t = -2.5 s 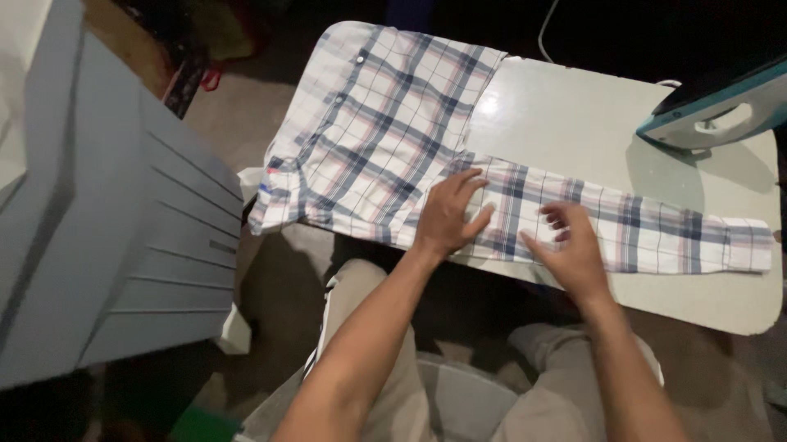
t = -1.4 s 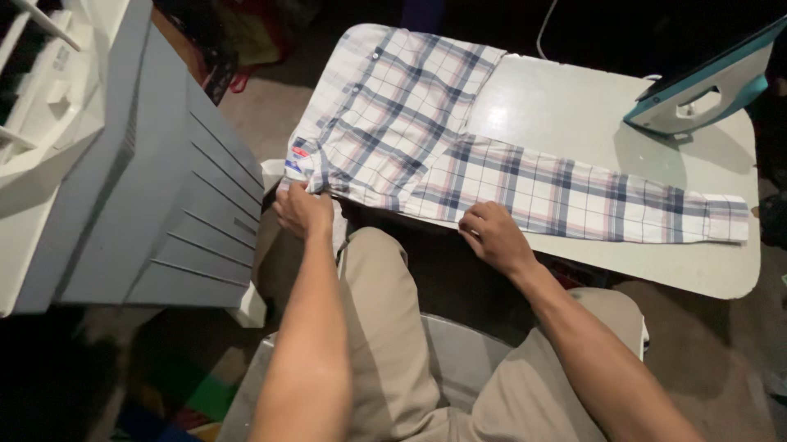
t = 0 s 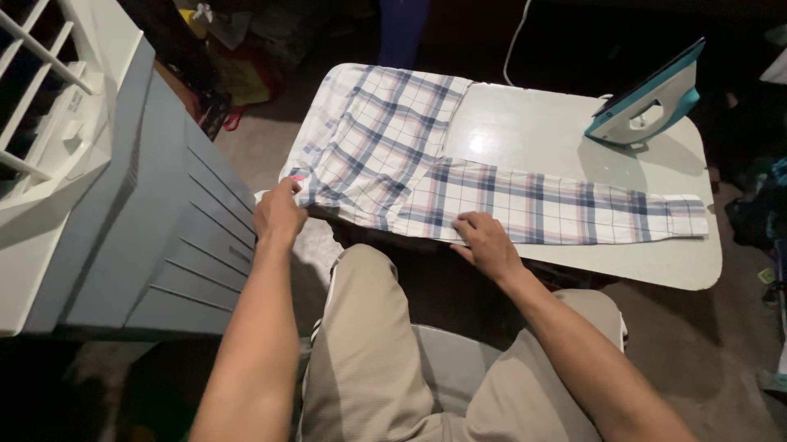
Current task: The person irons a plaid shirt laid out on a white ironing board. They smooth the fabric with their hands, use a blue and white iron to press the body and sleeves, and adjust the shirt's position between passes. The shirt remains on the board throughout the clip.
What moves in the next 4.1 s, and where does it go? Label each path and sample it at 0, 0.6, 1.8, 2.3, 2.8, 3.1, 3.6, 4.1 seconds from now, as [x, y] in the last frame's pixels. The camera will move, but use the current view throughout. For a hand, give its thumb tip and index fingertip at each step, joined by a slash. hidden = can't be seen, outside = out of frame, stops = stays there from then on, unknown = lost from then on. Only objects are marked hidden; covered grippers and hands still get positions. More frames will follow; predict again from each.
plaid shirt: [406, 160] [405, 142] [465, 166] [465, 171] [467, 167] [468, 165] [462, 155] [473, 161]
left hand: [298, 213]/[293, 188] [314, 201]/[305, 187] [354, 161]/[347, 155] [329, 144]/[316, 129] [338, 102]/[328, 88] [431, 81]/[427, 83] [433, 111]/[435, 98] [388, 237]/[393, 196]
right hand: [454, 244]/[456, 225] [524, 196]/[528, 192] [429, 269]/[421, 247] [384, 239]/[387, 225] [410, 205]/[416, 195] [457, 190]/[460, 173] [462, 186]/[466, 181] [465, 235]/[482, 228]

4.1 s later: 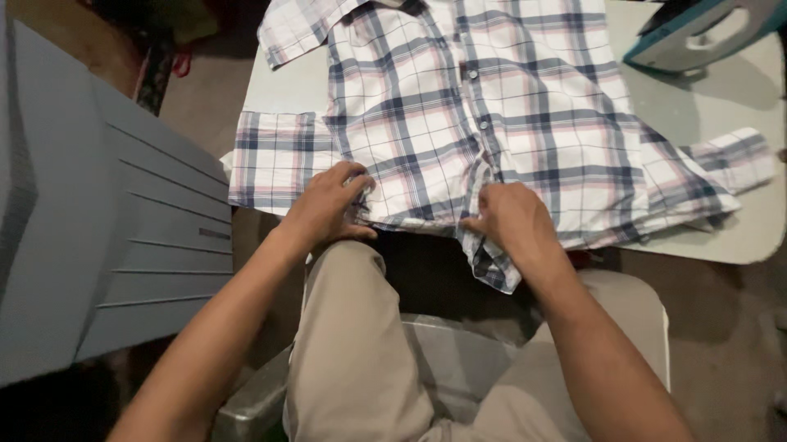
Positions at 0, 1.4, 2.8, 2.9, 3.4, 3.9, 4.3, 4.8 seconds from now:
plaid shirt: [473, 123] [458, 108] [475, 111] [474, 111] [472, 107] [467, 101] stops
left hand: [370, 234]/[370, 182] [354, 35]/[355, 9] [343, 116]/[333, 81] [338, 119]/[326, 82] [330, 123]/[314, 83] [420, 177]/[425, 159] [441, 196]/[445, 166] [441, 206]/[450, 175]
right hand: [466, 222]/[489, 211] [436, 120]/[439, 79] [482, 154]/[494, 158] [488, 159]/[499, 165] [491, 163]/[501, 160] [471, 226]/[500, 211] [477, 209]/[488, 209] [472, 216]/[485, 214]

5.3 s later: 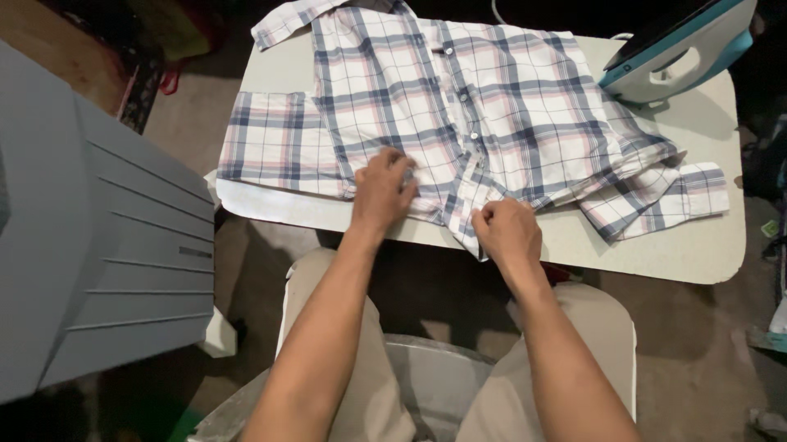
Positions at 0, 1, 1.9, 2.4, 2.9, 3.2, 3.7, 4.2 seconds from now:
plaid shirt: [461, 120] [466, 129] [467, 121] [467, 121] [457, 135] [462, 133] [455, 105] [460, 111]
left hand: [420, 184]/[416, 169] [327, 155]/[316, 118] [382, 198]/[361, 145] [348, 157]/[346, 143] [311, 19]/[295, 12] [299, 15]/[296, 10] [378, 108]/[387, 83] [431, 136]/[452, 118]
right hand: [473, 211]/[483, 219] [468, 171]/[476, 164] [711, 141]/[725, 132] unknown

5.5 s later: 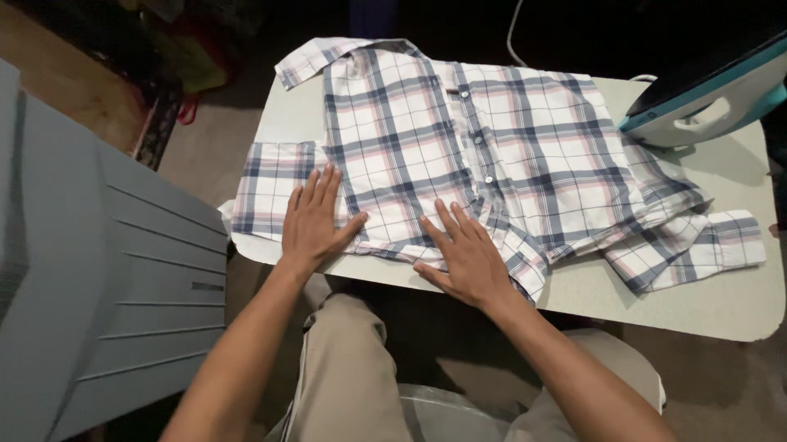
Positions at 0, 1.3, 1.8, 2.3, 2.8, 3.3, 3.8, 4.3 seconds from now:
plaid shirt: [473, 160] [448, 150] stops
blue and white iron: [707, 98] [610, 20] [430, 203] [425, 177] [475, 151] [479, 143] [435, 175] [437, 170]
left hand: [367, 216]/[336, 170] [378, 238]/[325, 169] [374, 241]/[320, 171] [377, 245]/[321, 174] [374, 246]/[347, 177] [375, 245]/[340, 174] [356, 200]/[333, 174] [332, 181]/[308, 140]
right hand: [414, 267]/[424, 217] [563, 27]/outside [374, 194]/[399, 163] [379, 167]/[396, 137] [425, 128]/[458, 102] [421, 125]/[452, 90] [380, 162]/[401, 132] [386, 156]/[408, 124]

